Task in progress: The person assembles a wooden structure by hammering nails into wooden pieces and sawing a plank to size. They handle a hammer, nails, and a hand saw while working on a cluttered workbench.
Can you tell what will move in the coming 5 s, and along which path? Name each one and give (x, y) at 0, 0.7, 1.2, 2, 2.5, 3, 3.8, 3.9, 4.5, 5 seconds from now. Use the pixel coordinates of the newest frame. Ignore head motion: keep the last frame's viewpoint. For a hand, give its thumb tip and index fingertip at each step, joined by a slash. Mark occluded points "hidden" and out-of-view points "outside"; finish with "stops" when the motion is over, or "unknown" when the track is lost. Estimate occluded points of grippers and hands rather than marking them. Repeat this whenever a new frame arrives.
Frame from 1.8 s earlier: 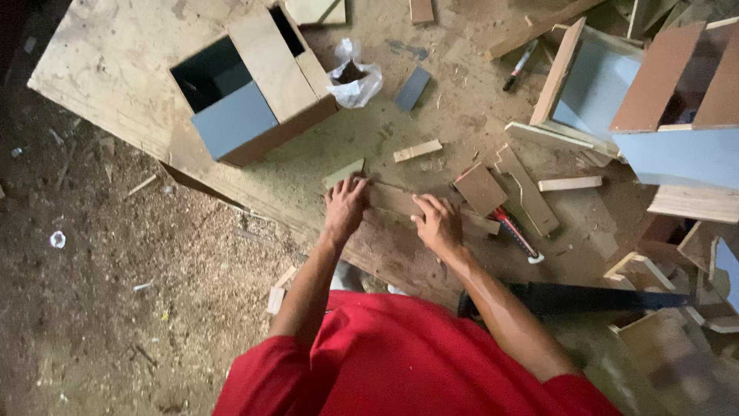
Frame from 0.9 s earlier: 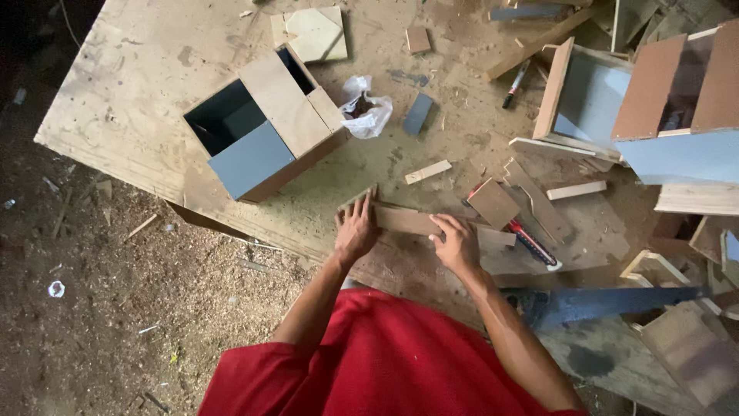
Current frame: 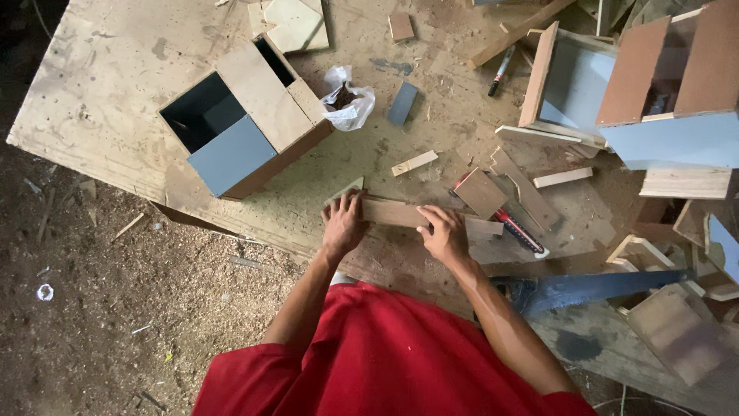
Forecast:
red claw hammer: (510, 223) (510, 223) (510, 223) (510, 223) (506, 217) (510, 223) (493, 208) (493, 206) (495, 208) (495, 219)
small brown rectangular board: (480, 193) (480, 193) (480, 193) (480, 193) (480, 193) (480, 193) (427, 208) (428, 208) (436, 210) (429, 214)
left hand: (369, 227)/(363, 191) (368, 223)/(362, 191) (368, 224)/(361, 193) (365, 215)/(358, 186) (412, 230)/(412, 193) (410, 221)/(406, 195) (430, 233)/(429, 195) (429, 233)/(426, 196) (429, 232)/(436, 191) (414, 231)/(412, 183)
right hand: (420, 229)/(420, 208) (419, 231)/(420, 207) (421, 230)/(421, 209) (430, 222)/(436, 205) (490, 220)/(505, 211) (514, 216)/(521, 216) (494, 219)/(496, 231) (490, 219)/(496, 230) (487, 221)/(501, 214) (431, 225)/(445, 195)

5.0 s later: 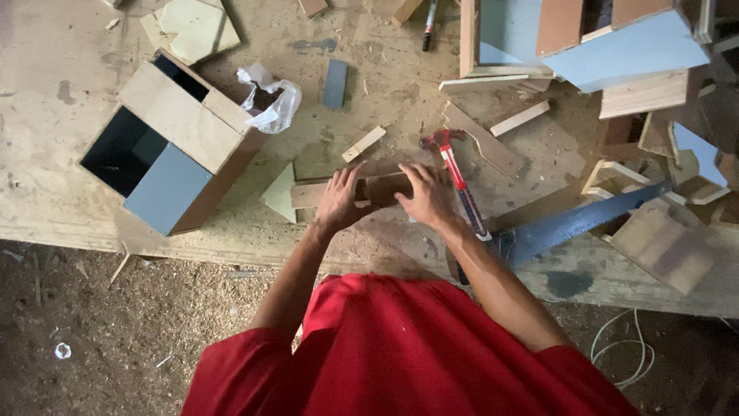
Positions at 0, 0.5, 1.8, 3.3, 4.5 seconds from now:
notched wooden plank: (484, 140) (484, 140) (484, 140) (361, 177) (361, 209)
small brown rectangular board: (389, 188) (386, 184) (420, 161) stops
long straight wooden plank: (358, 191) (358, 191) (364, 188) (343, 216) (343, 216)
left hand: (379, 208)/(363, 161) (382, 208)/(365, 162) (365, 197)/(357, 181) (367, 178)/(370, 163) (365, 195)/(376, 188)
right hand: (394, 198)/(401, 164) (392, 202)/(398, 163) (451, 181)/(470, 161) (387, 220)/(389, 206) (448, 260)/(463, 239)

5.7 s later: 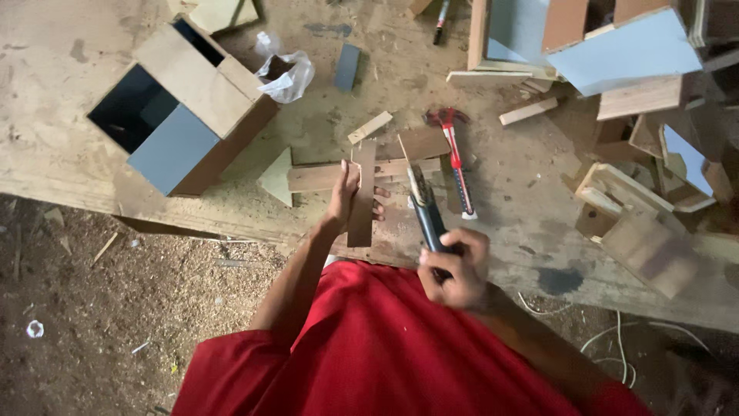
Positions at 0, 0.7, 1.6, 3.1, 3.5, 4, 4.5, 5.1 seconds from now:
hand saw with black handle: (420, 194) (297, 200) (334, 188) (309, 241) (310, 257) (297, 256) (295, 255) (309, 253)
notched wooden plank: (363, 193) (358, 200) (368, 183) (321, 204) (327, 205) (341, 204) stops
left hand: (340, 164)/(378, 170) (339, 211)/(334, 199) (372, 215)/(349, 201) (321, 231)/(309, 231) (315, 236)/(320, 243) (323, 238)/(327, 246) stops
right hand: (421, 255)/(427, 254) (387, 276)/(382, 282) (407, 222)/(409, 198) (378, 232)/(367, 216) (368, 259)/(353, 243) (347, 250)/(328, 240) (343, 253)/(324, 246) (354, 250)/(330, 246)

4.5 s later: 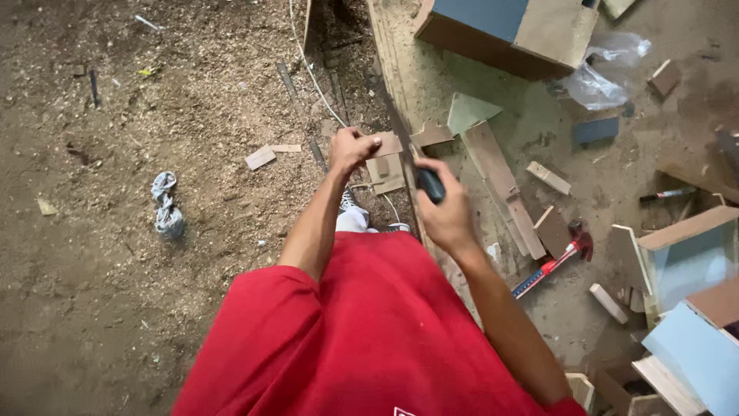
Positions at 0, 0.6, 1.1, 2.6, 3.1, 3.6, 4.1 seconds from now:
hand saw with black handle: (408, 144) (419, 161) (409, 149) (407, 148) (408, 149) (405, 144) (396, 128)
right hand: (423, 194)/(420, 169) (448, 211)/(440, 182) (436, 186)/(428, 159) (435, 196)/(444, 201) (434, 186)/(439, 187) (426, 175)/(442, 176) (412, 156)/(421, 161)

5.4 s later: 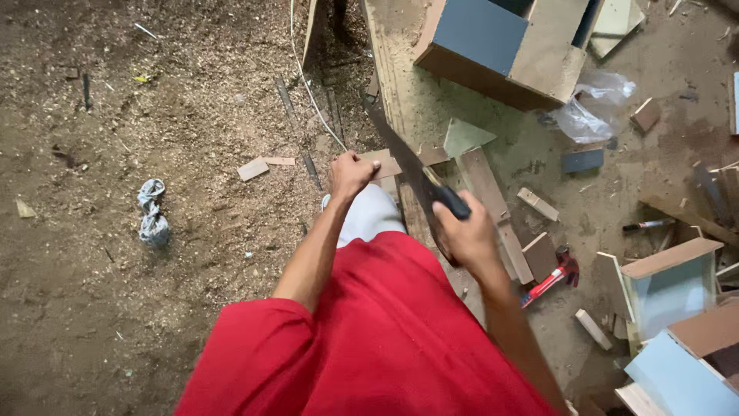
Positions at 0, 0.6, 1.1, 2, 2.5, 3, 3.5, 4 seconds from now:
hand saw with black handle: (411, 165) (405, 160) (405, 166) (409, 170) (415, 168) (415, 167) (424, 180) (424, 179)
notched wooden plank: (398, 162) (390, 163) (390, 162) (388, 166) (387, 169) (387, 165) (386, 166) (383, 159)
left hand: (379, 160)/(363, 163) (373, 179)/(361, 165) (368, 176)/(357, 164) (364, 176)/(357, 167) (364, 174)/(357, 165) (362, 172)/(357, 163) (360, 173)/(353, 161) (357, 161)/(353, 157)
right hand: (437, 203)/(448, 211) (429, 194)/(439, 201) (429, 211)/(441, 205) (436, 194)/(454, 175) (436, 192)/(455, 175) (435, 188)/(453, 173) (460, 207)/(475, 195) (464, 214)/(479, 203)

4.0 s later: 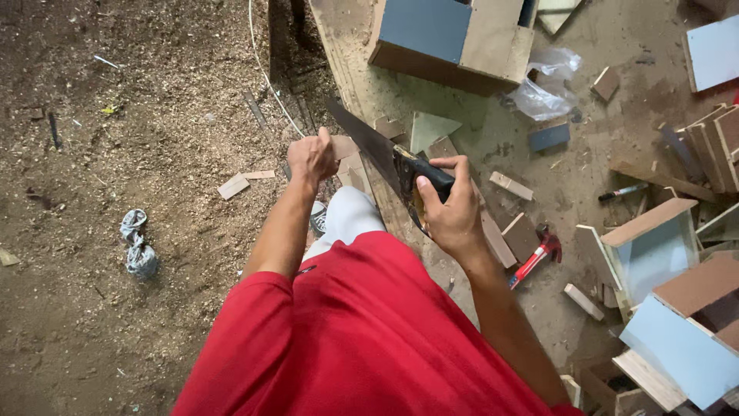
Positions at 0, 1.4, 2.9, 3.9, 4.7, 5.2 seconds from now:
hand saw with black handle: (382, 154) (369, 143) (375, 148) (353, 132) (373, 137) (384, 142)
right hand: (426, 182)/(440, 168) (393, 159)/(409, 141) (398, 156)/(415, 136) (372, 142)/(390, 122) (402, 153)/(417, 130) (397, 157)/(413, 134)

